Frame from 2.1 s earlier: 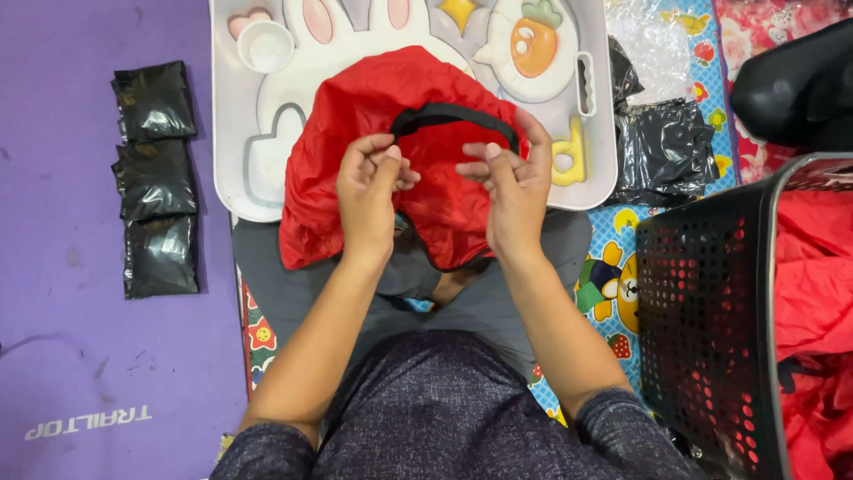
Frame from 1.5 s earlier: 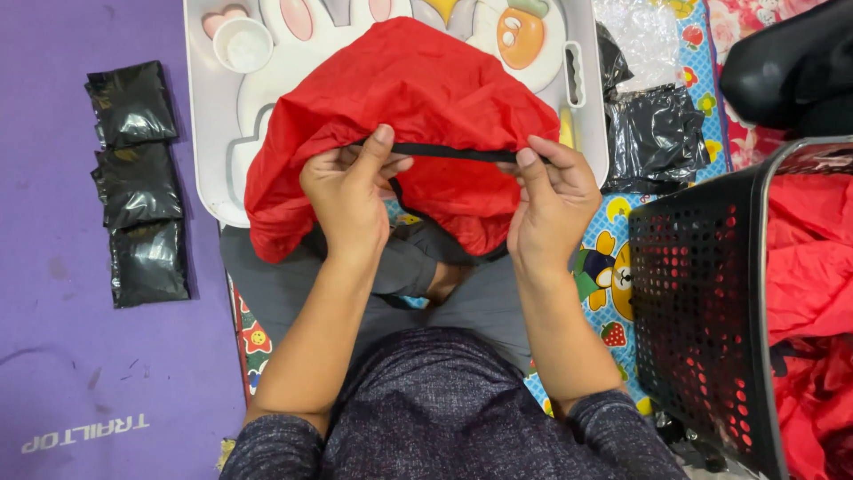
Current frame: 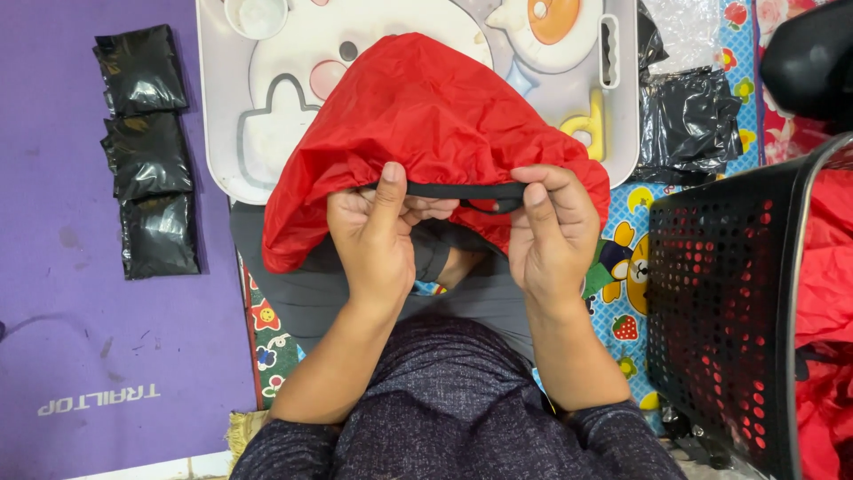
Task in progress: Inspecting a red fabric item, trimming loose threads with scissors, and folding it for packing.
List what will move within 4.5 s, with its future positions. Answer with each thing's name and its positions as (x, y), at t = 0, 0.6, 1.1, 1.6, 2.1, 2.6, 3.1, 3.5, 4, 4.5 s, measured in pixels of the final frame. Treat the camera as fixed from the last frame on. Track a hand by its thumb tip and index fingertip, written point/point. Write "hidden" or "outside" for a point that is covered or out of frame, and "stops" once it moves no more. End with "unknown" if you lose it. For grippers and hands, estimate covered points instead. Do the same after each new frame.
red fabric cover with black elastic trim: (429, 127) (447, 128) (478, 157) (483, 148) (496, 159) (440, 141) (483, 134) (465, 134) (439, 139) (436, 132)
left hand: (391, 177)/(394, 176) (480, 182)/(481, 152) (432, 176)/(441, 195) (426, 180)/(449, 183) (445, 161)/(456, 162) (468, 209)/(476, 214) (344, 175)/(340, 193) (305, 165)/(286, 131) (418, 182)/(426, 190) (314, 173)/(330, 181)
right hand: (535, 183)/(523, 171) (509, 183)/(510, 177) (577, 159)/(567, 184) (595, 155)/(579, 174) (523, 245)/(500, 244) (518, 197)/(485, 218) (670, 146)/(619, 163) (585, 168)/(555, 175) (536, 191)/(527, 198) (573, 182)/(563, 204)

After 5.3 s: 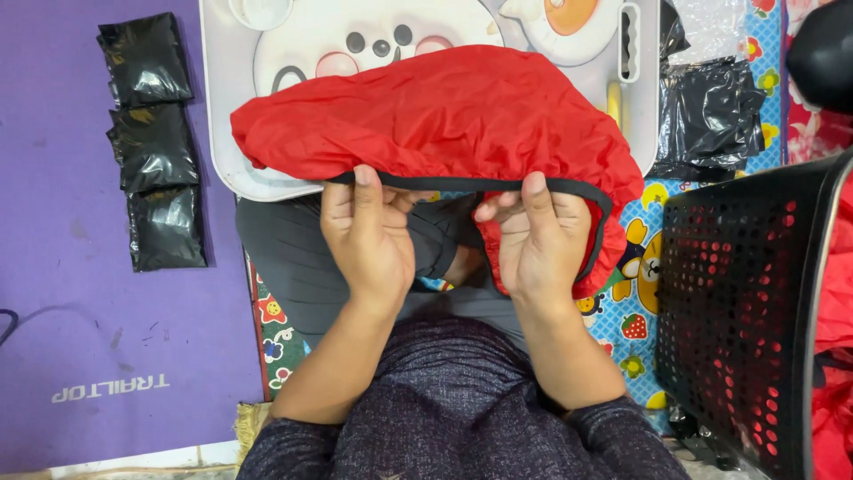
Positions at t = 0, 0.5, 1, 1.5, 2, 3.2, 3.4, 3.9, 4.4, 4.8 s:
red fabric cover with black elastic trim: (446, 127) (448, 126) (447, 122) (438, 123) (440, 129) (465, 131) (475, 135) (471, 134) (475, 135) (484, 146)
left hand: (361, 175)/(369, 158) (449, 189)/(390, 150) (410, 187)/(362, 143) (404, 177)/(352, 146) (432, 188)/(380, 150) (401, 191)/(432, 198) (385, 189)/(410, 202) (340, 180)/(355, 187) (354, 187)/(357, 176) (362, 196)/(374, 190)
right hand: (541, 179)/(528, 188) (511, 193)/(520, 183) (529, 187)/(534, 204) (518, 222)/(499, 277) (465, 205)/(484, 190) (459, 195)/(462, 199) (500, 187)/(497, 198) (548, 184)/(546, 189) (543, 189)/(551, 181) (495, 207)/(514, 196)

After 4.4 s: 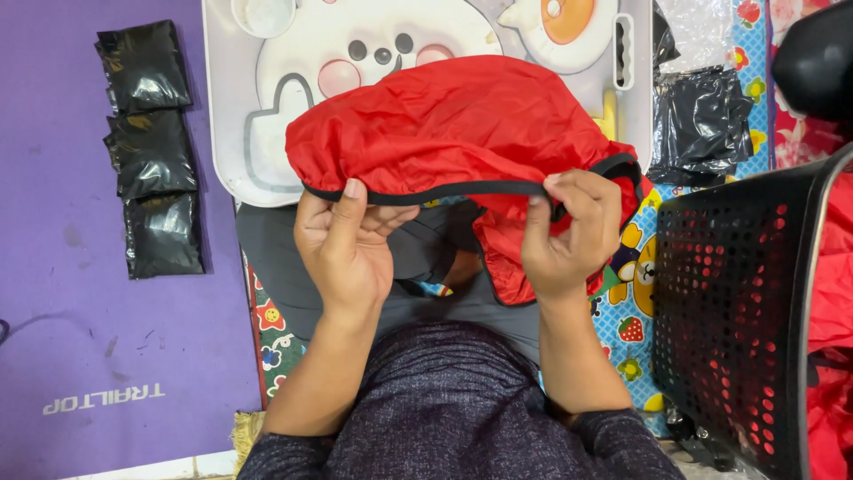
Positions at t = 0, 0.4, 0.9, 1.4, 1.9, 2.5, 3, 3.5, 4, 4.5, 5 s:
red fabric cover with black elastic trim: (469, 136) (478, 147) (490, 152) (510, 173) (503, 160) (497, 162) (504, 146) (495, 148) (492, 147) (483, 137) (366, 93)
left hand: (349, 189)/(352, 178) (356, 198)/(369, 192) (428, 196)/(442, 199) (389, 189)/(400, 228) (420, 198)/(443, 208) (400, 212)/(411, 226) (439, 236)/(417, 221) (454, 197)/(453, 185) (429, 187)/(448, 182) (345, 173)/(366, 197) (49, 128)/(64, 105)
right hand: (537, 190)/(545, 182) (490, 208)/(508, 197) (518, 198)/(522, 197) (573, 189)/(565, 191) (531, 217)/(550, 197) (604, 203)/(577, 225) (542, 193)/(550, 215) (516, 206)/(512, 230) (469, 278)/(445, 270) (551, 171)/(540, 186) (654, 72)/(625, 69)

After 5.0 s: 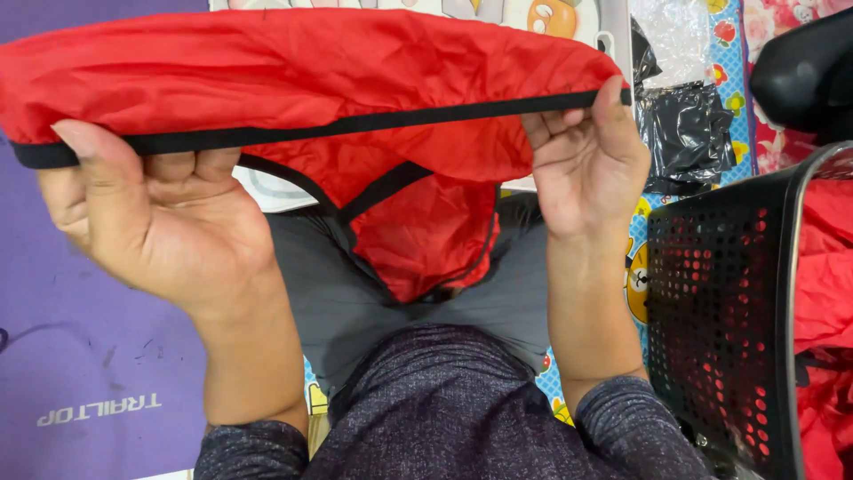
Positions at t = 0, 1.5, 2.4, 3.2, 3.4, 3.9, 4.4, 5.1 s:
red fabric cover with black elastic trim: (360, 107) (418, 151) (425, 160) (446, 158) (453, 158) (467, 148) (472, 155) (375, 112)
left hand: (69, 141)/(83, 121) (333, 187)/(352, 197) (431, 192)/(451, 195) (358, 187)/(375, 211) (353, 190)/(372, 213) (400, 192)/(418, 215) (424, 199)/(436, 226) (333, 103)/(323, 165)
right hand: (621, 84)/(595, 82) (568, 180)/(559, 199) (485, 205)/(474, 222) (588, 167)/(575, 189) (602, 163)/(583, 185) (604, 157)/(580, 179) (524, 191)/(523, 182) (579, 163)/(550, 163)

